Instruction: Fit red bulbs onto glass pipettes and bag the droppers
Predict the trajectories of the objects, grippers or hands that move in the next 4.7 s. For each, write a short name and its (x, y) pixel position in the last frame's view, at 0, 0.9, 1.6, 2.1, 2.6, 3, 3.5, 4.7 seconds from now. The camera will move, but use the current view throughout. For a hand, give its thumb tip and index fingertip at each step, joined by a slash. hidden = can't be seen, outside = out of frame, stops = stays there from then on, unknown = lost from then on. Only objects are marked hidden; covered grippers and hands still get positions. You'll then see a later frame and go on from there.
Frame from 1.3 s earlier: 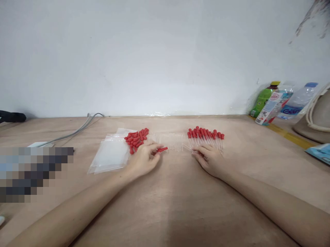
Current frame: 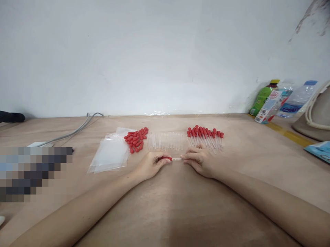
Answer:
clear glass pipette: hidden hidden hidden hidden hidden hidden (191, 145) (178, 156)
left hand: (170, 159)/(173, 160) (173, 163)/(172, 149) (173, 165)/(173, 150) (171, 164)/(173, 155) (172, 163)/(173, 160) (171, 164)/(172, 159) (144, 144)/(143, 143) (170, 155)/(171, 156)
right hand: (186, 159)/(183, 161) (186, 158)/(185, 162) (183, 163)/(188, 169) (196, 137)/(200, 144) (189, 137)/(195, 142) (188, 140)/(192, 144) (194, 146)/(196, 149) (184, 159)/(183, 162)

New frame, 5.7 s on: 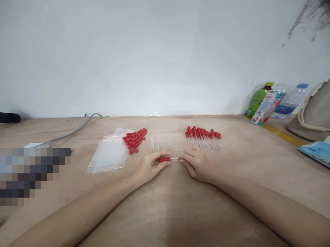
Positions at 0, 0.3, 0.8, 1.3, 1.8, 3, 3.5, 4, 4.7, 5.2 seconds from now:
red rubber bulb: (164, 159) (166, 162) (165, 163) (172, 160) (183, 131) stops
red rubber bulb: hidden hidden hidden hidden hidden hidden hidden (168, 154) (166, 155) (168, 161)
clear glass pipette: hidden hidden hidden hidden hidden (187, 149) (188, 149) (182, 155) (178, 157) (178, 162)
left hand: (170, 163)/(170, 155) (170, 166)/(173, 157) (171, 167)/(173, 157) (169, 164)/(170, 151) (169, 163)/(169, 164) (156, 154)/(156, 153) (137, 150)/(137, 152) (168, 158)/(168, 155) (171, 159)/(171, 157) (170, 164)/(172, 164)
right hand: (182, 160)/(179, 162) (183, 162)/(178, 163) (178, 163)/(175, 166) (184, 158)/(185, 164) (186, 136)/(188, 140) (189, 149)/(191, 151) (192, 154)/(188, 149) (189, 157)/(185, 156) (183, 162)/(179, 161) (184, 162)/(180, 164)

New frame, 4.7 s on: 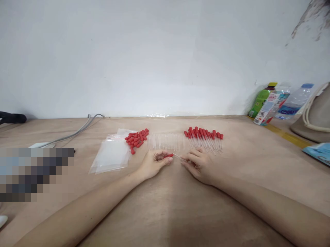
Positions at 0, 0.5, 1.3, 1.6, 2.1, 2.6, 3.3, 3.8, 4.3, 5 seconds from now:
red rubber bulb: (169, 156) (170, 161) (168, 163) (167, 162) (174, 151) hidden hidden hidden hidden hidden
clear glass pipette: hidden hidden hidden hidden hidden hidden hidden (184, 140) (188, 148) (179, 156)
left hand: (174, 159)/(173, 157) (173, 164)/(174, 165) (174, 166)/(175, 165) (172, 164)/(173, 163) (168, 160)/(169, 151) (168, 161)/(169, 162) (168, 161)/(170, 162) (148, 148)/(146, 148) (136, 151)/(139, 150) (170, 156)/(171, 155)
right hand: (185, 162)/(181, 161) (186, 162)/(182, 164) (182, 162)/(182, 166) (178, 161)/(180, 167) (187, 156)/(191, 163) (189, 136)/(192, 141) (185, 140)/(187, 143) (188, 143)/(190, 145) (193, 151)/(191, 152) (185, 159)/(182, 158)

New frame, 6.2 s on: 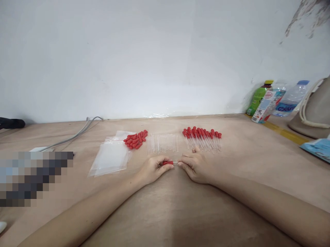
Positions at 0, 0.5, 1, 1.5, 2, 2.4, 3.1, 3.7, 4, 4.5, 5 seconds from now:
red rubber bulb: (168, 163) (167, 162) (178, 147) hidden hidden hidden hidden hidden hidden hidden hidden
clear glass pipette: (178, 163) (178, 162) (188, 151) hidden hidden hidden hidden hidden hidden hidden hidden
red rubber bulb: hidden hidden hidden hidden hidden hidden hidden (159, 151) (163, 155) (164, 158) (165, 163)
clear glass pipette: hidden hidden hidden hidden hidden (177, 136) (187, 150) (179, 152) (175, 154) (175, 158) (177, 162)
left hand: (172, 166)/(172, 165) (172, 165)/(172, 163) (169, 164)/(170, 154) (169, 164)/(171, 165) (169, 164)/(171, 164) (168, 162)/(168, 160) (142, 144)/(141, 146) (160, 152)/(160, 150) (167, 157)/(166, 152) (167, 159)/(169, 159) (169, 165)/(171, 164)
right hand: (180, 163)/(181, 167) (179, 162)/(182, 170) (190, 150)/(190, 155) (192, 133)/(197, 138) (178, 139)/(181, 142) (180, 140)/(181, 141) (192, 153)/(190, 151) (187, 154)/(184, 154) (182, 156)/(179, 156) (182, 160)/(177, 160) (182, 161)/(181, 164)

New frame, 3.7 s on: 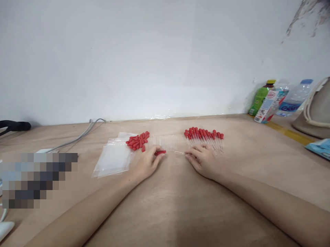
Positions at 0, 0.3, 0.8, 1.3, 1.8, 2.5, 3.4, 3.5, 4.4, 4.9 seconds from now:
red rubber bulb: (161, 152) (165, 156) (166, 159) (167, 164) (167, 164) (174, 153) (181, 134) stops
clear glass pipette: (181, 153) (178, 155) (177, 159) (179, 163) (178, 163) (185, 155) hidden hidden hidden hidden
clear glass pipette: hidden hidden hidden hidden hidden hidden hidden hidden (181, 146) (183, 156)
left hand: (162, 153)/(162, 151) (169, 159)/(169, 153) (169, 160)/(171, 160) (172, 166)/(173, 165) (172, 166)/(173, 165) (170, 164)/(170, 154) (171, 164)/(171, 162) (171, 163)/(171, 162) (147, 144)/(147, 139) (170, 162)/(170, 161)
right hand: (189, 155)/(186, 155) (184, 157)/(181, 157) (184, 161)/(179, 161) (185, 162)/(183, 165) (181, 163)/(185, 170) (191, 155)/(190, 159) (180, 140)/(183, 141) (177, 141)/(180, 143) (185, 151)/(186, 154) (191, 159)/(184, 155)

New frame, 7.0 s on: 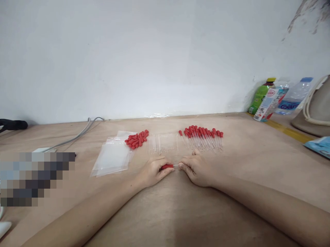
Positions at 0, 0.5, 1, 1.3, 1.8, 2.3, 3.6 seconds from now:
red rubber bulb: (168, 166) (169, 164) (184, 128) hidden hidden hidden hidden
clear glass pipette: (178, 166) (179, 166) (188, 135) hidden hidden hidden hidden
clear glass pipette: hidden hidden hidden hidden hidden (185, 145) (179, 158)
left hand: (173, 169)/(174, 167) (171, 166)/(173, 161) (171, 165)/(171, 165) (171, 165)/(171, 165) (163, 152)/(161, 153) (143, 143)/(138, 144) (169, 157)/(170, 157)
right hand: (181, 165)/(184, 172) (184, 166)/(186, 172) (187, 134)/(191, 142) (185, 135)/(188, 139) (178, 141)/(180, 144) (189, 146)/(191, 148) (185, 162)/(183, 162)

